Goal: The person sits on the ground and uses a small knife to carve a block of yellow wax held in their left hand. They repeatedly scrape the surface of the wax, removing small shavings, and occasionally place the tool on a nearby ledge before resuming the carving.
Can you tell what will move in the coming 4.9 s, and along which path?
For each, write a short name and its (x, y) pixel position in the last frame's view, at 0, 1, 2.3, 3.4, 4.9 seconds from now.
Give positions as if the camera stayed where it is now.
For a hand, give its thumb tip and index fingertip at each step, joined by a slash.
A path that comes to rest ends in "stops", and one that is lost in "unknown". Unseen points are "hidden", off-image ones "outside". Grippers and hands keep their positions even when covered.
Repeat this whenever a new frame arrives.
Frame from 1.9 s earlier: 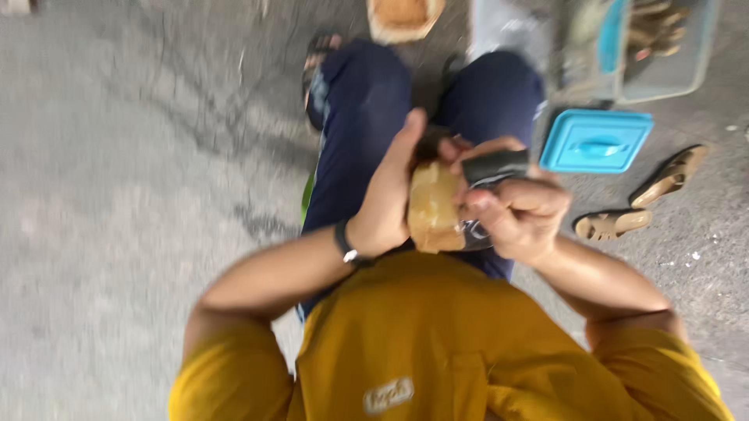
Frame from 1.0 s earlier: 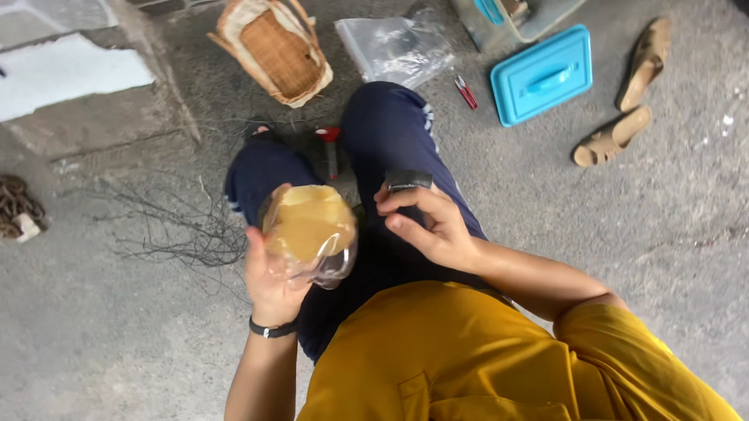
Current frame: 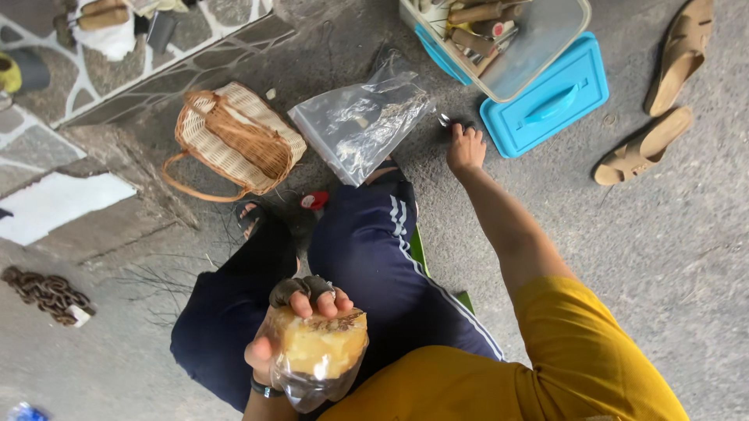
yellow wax block in a cut plastic bottle bottom: (320, 351) (307, 390) (321, 329) (130, 382) (99, 321)
red thread snips: (448, 123) (448, 142) (421, 137) stops
left hand: (262, 347)/(304, 314) (245, 397)/(277, 352) (263, 330)/(301, 295) (106, 385)/(142, 334) (81, 326)/(117, 292)
right hand: (456, 142)/(456, 132) (442, 155)/(444, 140) (482, 134)/(475, 135) (216, 153)/(211, 150) unknown

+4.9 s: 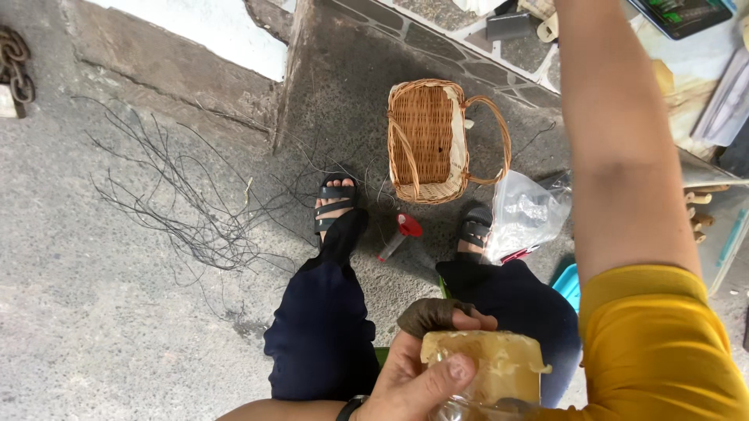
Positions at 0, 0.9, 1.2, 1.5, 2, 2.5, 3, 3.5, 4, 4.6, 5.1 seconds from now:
yellow wax block in a cut plastic bottle bottom: (486, 374) (487, 370) (491, 378) (484, 336) outside outside outside outside outside outside outside
small wooden-handled carving tool: hidden hidden hidden (566, 187) outside outside outside outside outside outside outside
left hand: (462, 365)/(467, 327) (469, 355)/(466, 323) (475, 357)/(468, 322) (438, 340)/(458, 305) outside outside outside outside outside outside outside

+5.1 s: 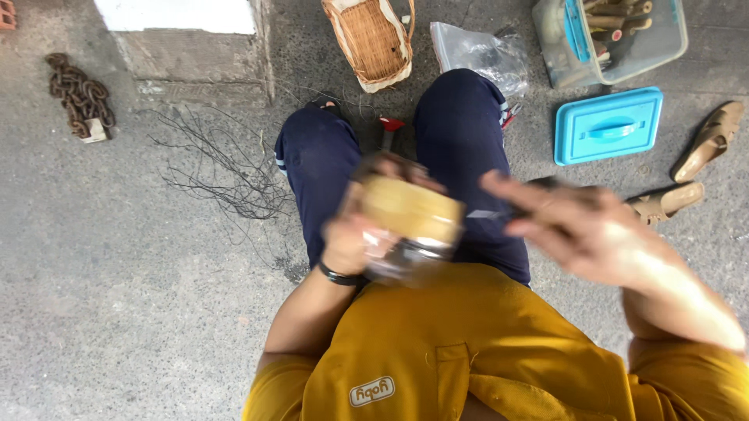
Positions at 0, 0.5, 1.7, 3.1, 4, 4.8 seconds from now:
yellow wax block in a cut plastic bottle bottom: (410, 225) (388, 219) (405, 262) (403, 268) (402, 258) (411, 245)
small wooden-handled carving tool: (522, 215) (482, 216) hidden (471, 249) (473, 241) (495, 212)
left hand: (376, 201)/(396, 176) (339, 203)/(385, 171) (399, 304)/(400, 226) (396, 306)/(404, 230) (401, 295)/(395, 220) (405, 272)/(408, 205)
right hand: (519, 237)/(501, 188) (478, 229)/(455, 188) (472, 266)/(457, 235) (473, 263)/(451, 237) (474, 244)/(443, 225) (487, 235)/(447, 172)

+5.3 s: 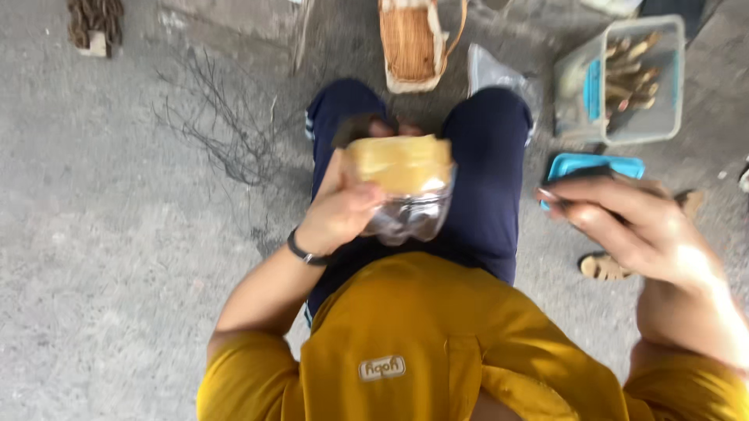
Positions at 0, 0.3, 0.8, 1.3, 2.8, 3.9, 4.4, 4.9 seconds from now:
yellow wax block in a cut plastic bottle bottom: (400, 184) (424, 200) (430, 210) (430, 213) (441, 210) (487, 20) (487, 16) (495, 17)
small wooden-handled carving tool: (576, 205) (520, 210) (512, 210) (510, 206) (513, 172) outside outside outside
left hand: (382, 192)/(391, 138) (417, 217)/(415, 155) (424, 239)/(428, 171) (431, 248)/(428, 174) (434, 208)/(433, 176) (474, 7)/(472, 9) (476, 3)/(473, 9) (485, 6)/(480, 11)
right hand: (574, 217)/(549, 188) (501, 227)/(504, 142) (488, 220)/(471, 178) (482, 209)/(466, 177) (477, 178)/(473, 165) outside unknown

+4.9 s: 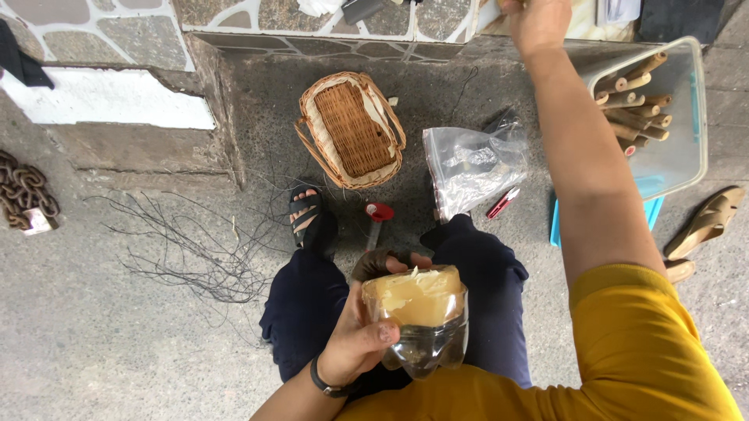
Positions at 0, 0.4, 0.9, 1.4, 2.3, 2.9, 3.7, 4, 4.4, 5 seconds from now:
yellow wax block in a cut plastic bottle bottom: (415, 316) (431, 318) (426, 337) outside outside outside outside outside outside outside
small wooden-handled carving tool: (494, 9) (499, 3) (570, 216) outside outside outside outside outside outside outside
left hand: (394, 334)/(398, 273) (413, 330)/(411, 268) (416, 380)/(435, 307) outside outside outside outside outside outside outside
right hand: (515, 6)/(516, 7) outside (549, 211)/(568, 160) outside outside outside outside outside outside outside

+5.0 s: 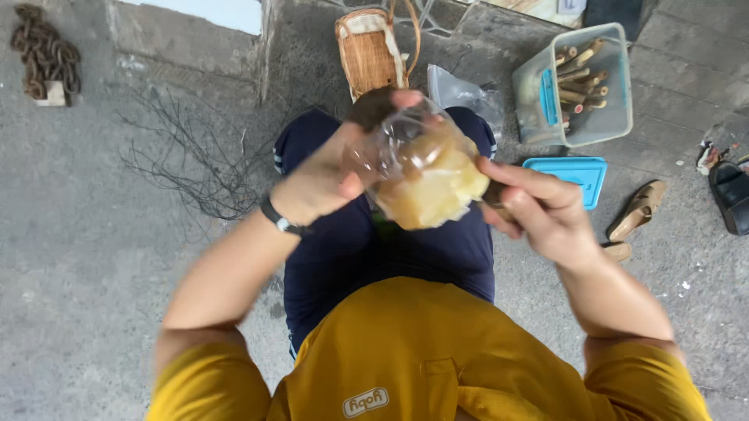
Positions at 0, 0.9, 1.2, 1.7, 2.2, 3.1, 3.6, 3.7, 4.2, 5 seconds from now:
yellow wax block in a cut plastic bottle bottom: (418, 170) (395, 215) (392, 228) (394, 229) (399, 213) (405, 194) (408, 195) (401, 190) (401, 202) (415, 208)
small wooden-handled carving tool: (496, 199) hidden hidden hidden hidden (515, 212) (465, 220) (460, 215) (455, 232) (474, 198)
left hand: (357, 176)/(416, 102) (381, 240)/(400, 153) (381, 232)/(398, 175) (384, 212)/(415, 193) (391, 191)/(409, 185) (390, 188)/(409, 163) (408, 168)/(403, 158) (403, 166)/(396, 156) (401, 175)/(407, 174) (399, 171)/(426, 185)
right hand: (511, 197)/(490, 163) (458, 249)/(444, 232) (455, 255)/(441, 244) (462, 254)/(433, 244) (466, 233)/(432, 219) (490, 248)/(484, 197) (450, 216)/(442, 201) (451, 212)/(441, 200) (450, 229)/(436, 217) (447, 208)/(443, 192)

